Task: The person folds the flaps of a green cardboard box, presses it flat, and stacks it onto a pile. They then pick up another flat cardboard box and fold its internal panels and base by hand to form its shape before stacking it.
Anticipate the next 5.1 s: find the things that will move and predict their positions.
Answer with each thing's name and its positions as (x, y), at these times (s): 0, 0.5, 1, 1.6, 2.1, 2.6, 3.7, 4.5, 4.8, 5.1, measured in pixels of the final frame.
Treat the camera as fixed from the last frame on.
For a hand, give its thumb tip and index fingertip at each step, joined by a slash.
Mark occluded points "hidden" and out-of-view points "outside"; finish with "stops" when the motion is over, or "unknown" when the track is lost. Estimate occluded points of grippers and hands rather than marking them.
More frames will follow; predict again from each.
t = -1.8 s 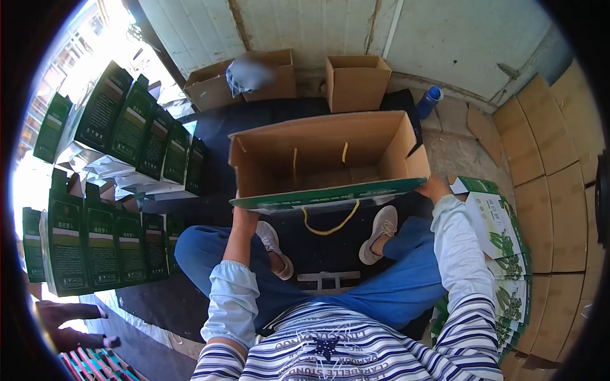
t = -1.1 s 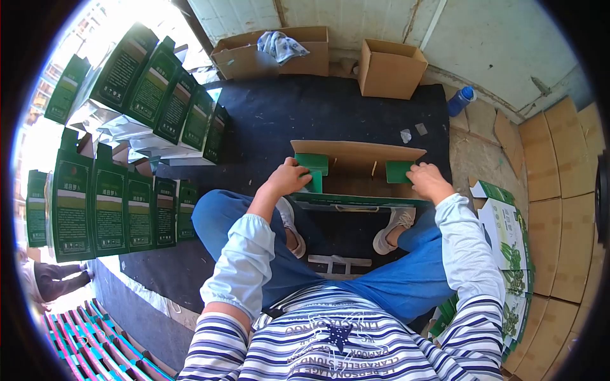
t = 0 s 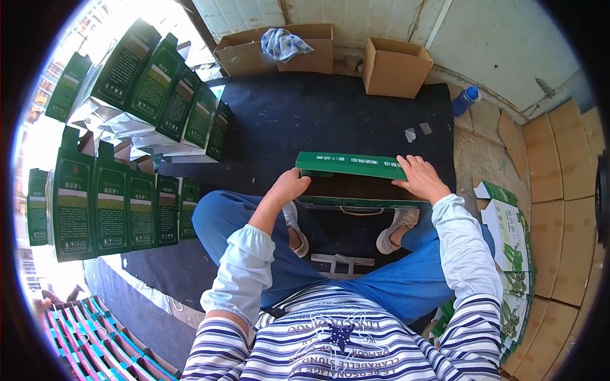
green and white cardboard gift box: (356, 181) (354, 183) (354, 183) (355, 185) (363, 185) (361, 184) (354, 179) (341, 154) (328, 149) (285, 140)
left hand: (304, 179)/(300, 176) (298, 179)/(296, 179) (313, 177)/(310, 175) (315, 188)/(300, 163) (314, 182)/(301, 163) (313, 182)/(301, 162) (283, 199)/(282, 186) (301, 154)/(284, 146) (298, 173)/(287, 159) (273, 156)/(259, 141)
right hand: (395, 182)/(401, 156) (388, 186)/(396, 157) (387, 182)/(392, 161) (387, 183)/(392, 159) (428, 171)/(435, 175) (411, 191)/(426, 186) (429, 206)/(431, 206) (382, 173)/(384, 172) (364, 172)/(371, 165) (319, 148)/(328, 140)

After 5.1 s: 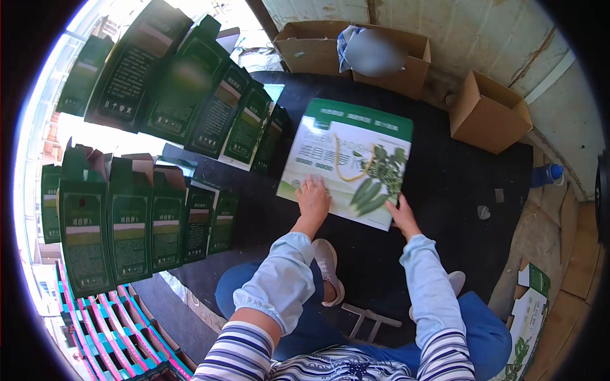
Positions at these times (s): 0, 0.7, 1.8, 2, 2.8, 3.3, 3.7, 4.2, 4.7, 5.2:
green and white cardboard gift box: (346, 163) (309, 140) (318, 137) (320, 137) (321, 138) (316, 139) stops
green and white cardboard gift box: (529, 310) (529, 310) (524, 322) (524, 324) (533, 315) (573, 265) (540, 204) (435, 224) (451, 240) (431, 290)
left hand: (330, 198)/(317, 177) (335, 184)/(329, 158) (381, 281)/(388, 255) (389, 281)/(395, 256) (395, 287)/(405, 263) (427, 290)/(439, 262) (449, 287)/(444, 232) (418, 285)/(424, 246) (409, 291)/(432, 262) (409, 298)/(420, 284)
right hand: (386, 202)/(397, 190) (358, 193)/(372, 183) (498, 360)/(496, 358) (501, 358)/(498, 355) (525, 349)/(524, 346) unknown

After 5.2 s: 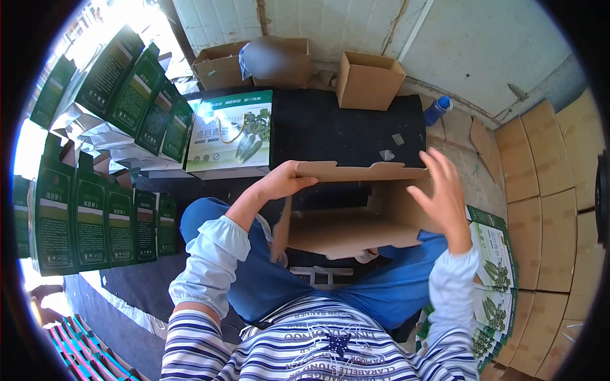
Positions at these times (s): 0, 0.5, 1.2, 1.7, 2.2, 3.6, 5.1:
green and white cardboard gift box: (353, 208) (343, 186) (354, 143) (357, 151) (357, 156) (352, 145) (348, 154)
left hand: (316, 182)/(322, 173) (303, 141)/(302, 127) (327, 147)/(311, 125) (342, 166)/(321, 143) (314, 147)/(316, 140) (318, 151)/(313, 119) (335, 171)/(325, 152)
right hand: (417, 179)/(427, 157) (387, 171)/(395, 167) (384, 155)/(392, 168) (385, 165)/(391, 177) (407, 172)/(416, 155) (390, 168)/(386, 175) (347, 198)/(351, 178)

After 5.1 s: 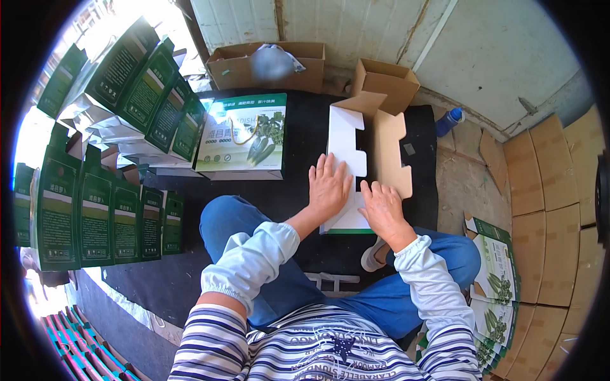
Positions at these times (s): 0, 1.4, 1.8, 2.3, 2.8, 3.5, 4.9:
green and white cardboard gift box: (364, 164) (363, 171) (378, 186) (369, 163) (374, 164) (373, 169) (366, 164)
left hand: (351, 180)/(341, 160) (363, 239)/(370, 209) (344, 234)/(355, 213) (361, 207)/(348, 173) (364, 208)/(348, 172) (364, 213)/(361, 190) (317, 165)/(297, 156)
right hand: (361, 207)/(367, 188) (386, 138)/(395, 130) (429, 151)/(436, 175) (413, 167)/(417, 142) (405, 180)/(395, 151) (405, 184)/(394, 166) (421, 150)/(428, 139)

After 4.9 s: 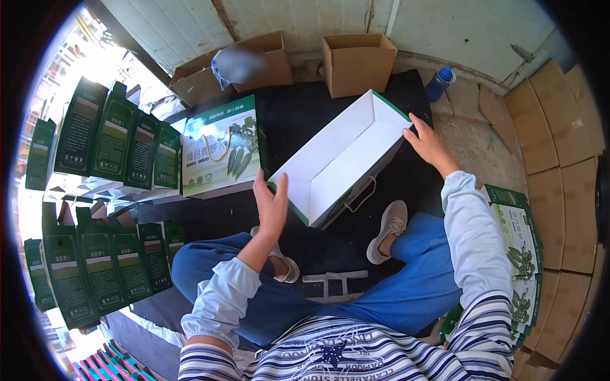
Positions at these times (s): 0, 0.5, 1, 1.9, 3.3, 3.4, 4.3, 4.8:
green and white cardboard gift box: (340, 160) (362, 187) (350, 138) (346, 182) (347, 184) (345, 185) (342, 189) (347, 182)
left hand: (282, 176)/(262, 169) (291, 188)/(308, 199) (232, 170)/(258, 164) (292, 187)/(280, 188) (301, 191)/(287, 168) (298, 198)/(286, 171) (284, 200)/(279, 183) (300, 192)/(289, 175)
right hand: (405, 129)/(413, 113) (421, 123)/(412, 135) (449, 129)/(434, 130) (400, 168)/(400, 159) (396, 170)/(394, 147) (389, 175)/(388, 147) (378, 179)/(376, 149) (405, 168)/(397, 146)

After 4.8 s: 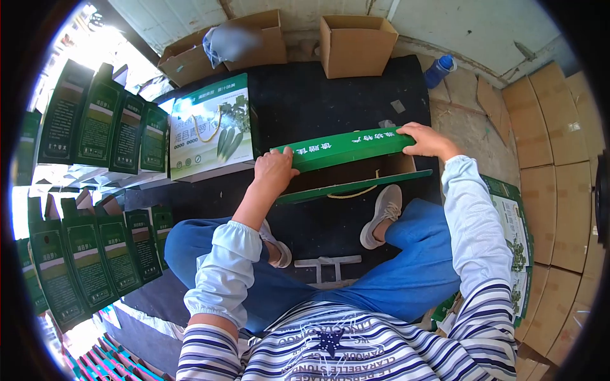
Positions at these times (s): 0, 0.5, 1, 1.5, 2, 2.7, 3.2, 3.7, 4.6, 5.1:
left hand: (295, 173)/(284, 155) (293, 173)/(288, 153) (294, 174)/(288, 153) (294, 178)/(288, 167) (290, 168)/(290, 169) (297, 187)/(264, 151) (299, 188)/(265, 155) (296, 181)/(265, 155) (295, 166)/(271, 170) (294, 168)/(265, 156)
right hand: (405, 153)/(397, 129) (398, 151)/(403, 123) (397, 150)/(402, 131) (397, 154)/(392, 132) (396, 153)/(382, 125) (396, 154)/(384, 125) (396, 153)/(383, 125) (403, 161)/(388, 123) stops

